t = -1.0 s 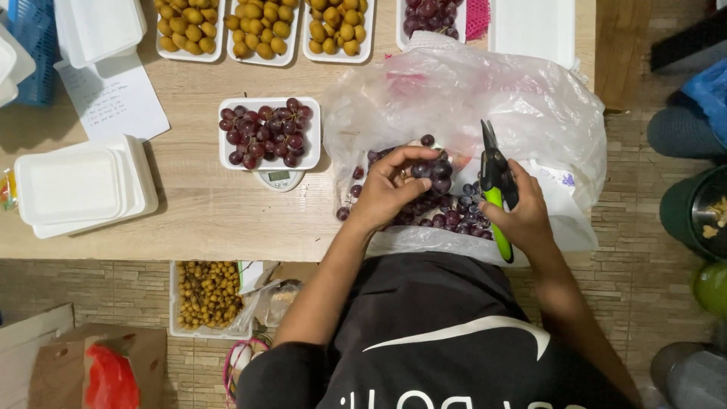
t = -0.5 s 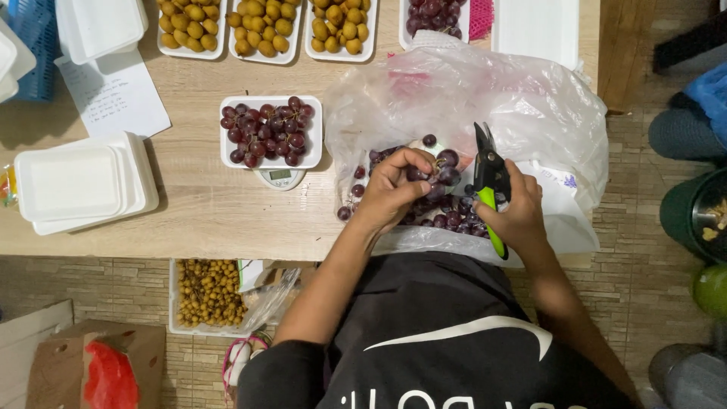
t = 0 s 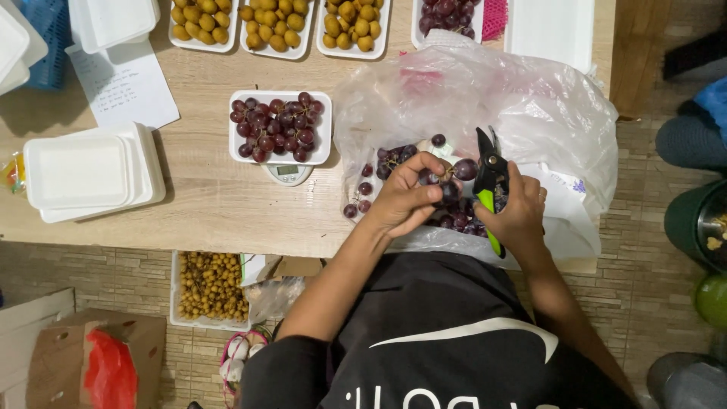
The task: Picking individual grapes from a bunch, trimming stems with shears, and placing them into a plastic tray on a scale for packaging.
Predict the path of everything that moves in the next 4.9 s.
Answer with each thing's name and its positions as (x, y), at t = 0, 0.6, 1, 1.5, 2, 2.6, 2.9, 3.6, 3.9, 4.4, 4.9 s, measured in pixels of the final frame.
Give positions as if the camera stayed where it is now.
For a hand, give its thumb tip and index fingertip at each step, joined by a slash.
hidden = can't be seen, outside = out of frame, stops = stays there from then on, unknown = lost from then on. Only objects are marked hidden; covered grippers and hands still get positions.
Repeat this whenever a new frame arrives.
green and black pruning shears: (491, 178) (508, 198) (486, 212) (487, 211) (503, 208) (512, 189) (499, 172) (487, 143) (494, 137) stops
small cluster of dark grapes: (444, 182) (436, 160) (436, 166) (442, 167) (430, 170) (413, 207) (419, 158) (413, 138) (400, 155) (281, 141) (257, 109)
single dark grape with stem: hidden hidden hidden hidden hidden hidden hidden hidden (411, 144) (337, 141) (321, 129)
left hand: (443, 192)/(439, 174) (439, 166)/(434, 151) (446, 173)/(448, 165) (452, 177)/(449, 161) (433, 173)/(430, 151) (427, 197)/(423, 194) (422, 153)/(425, 148) (423, 136)/(419, 123) (395, 140)/(401, 138) (276, 127)/(268, 117) (250, 97)/(248, 84)
right hand: (477, 205)/(512, 162) (528, 249)/(503, 200) (510, 263)/(487, 221) (504, 262)/(491, 221) (515, 263)/(505, 207) (510, 219)/(512, 180) (486, 206)/(516, 162) (468, 153)/(480, 119) (416, 153)/(414, 127) (339, 148)/(340, 128) (326, 137)/(321, 124)

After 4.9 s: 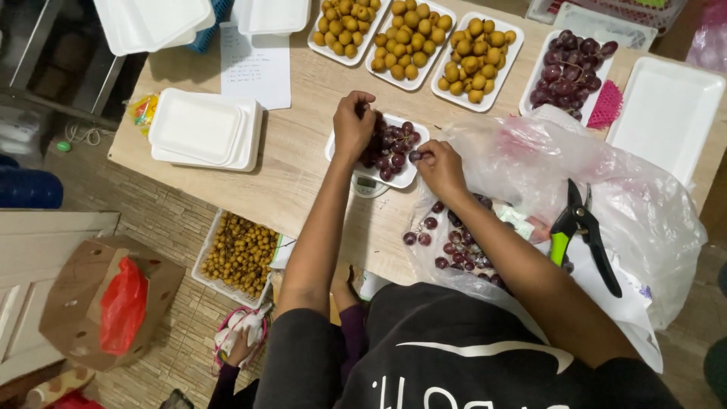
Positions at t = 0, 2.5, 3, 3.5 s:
left hand: (369, 111)/(372, 99) (381, 117)/(372, 140) (331, 116)/(328, 125) (332, 148)/(338, 154)

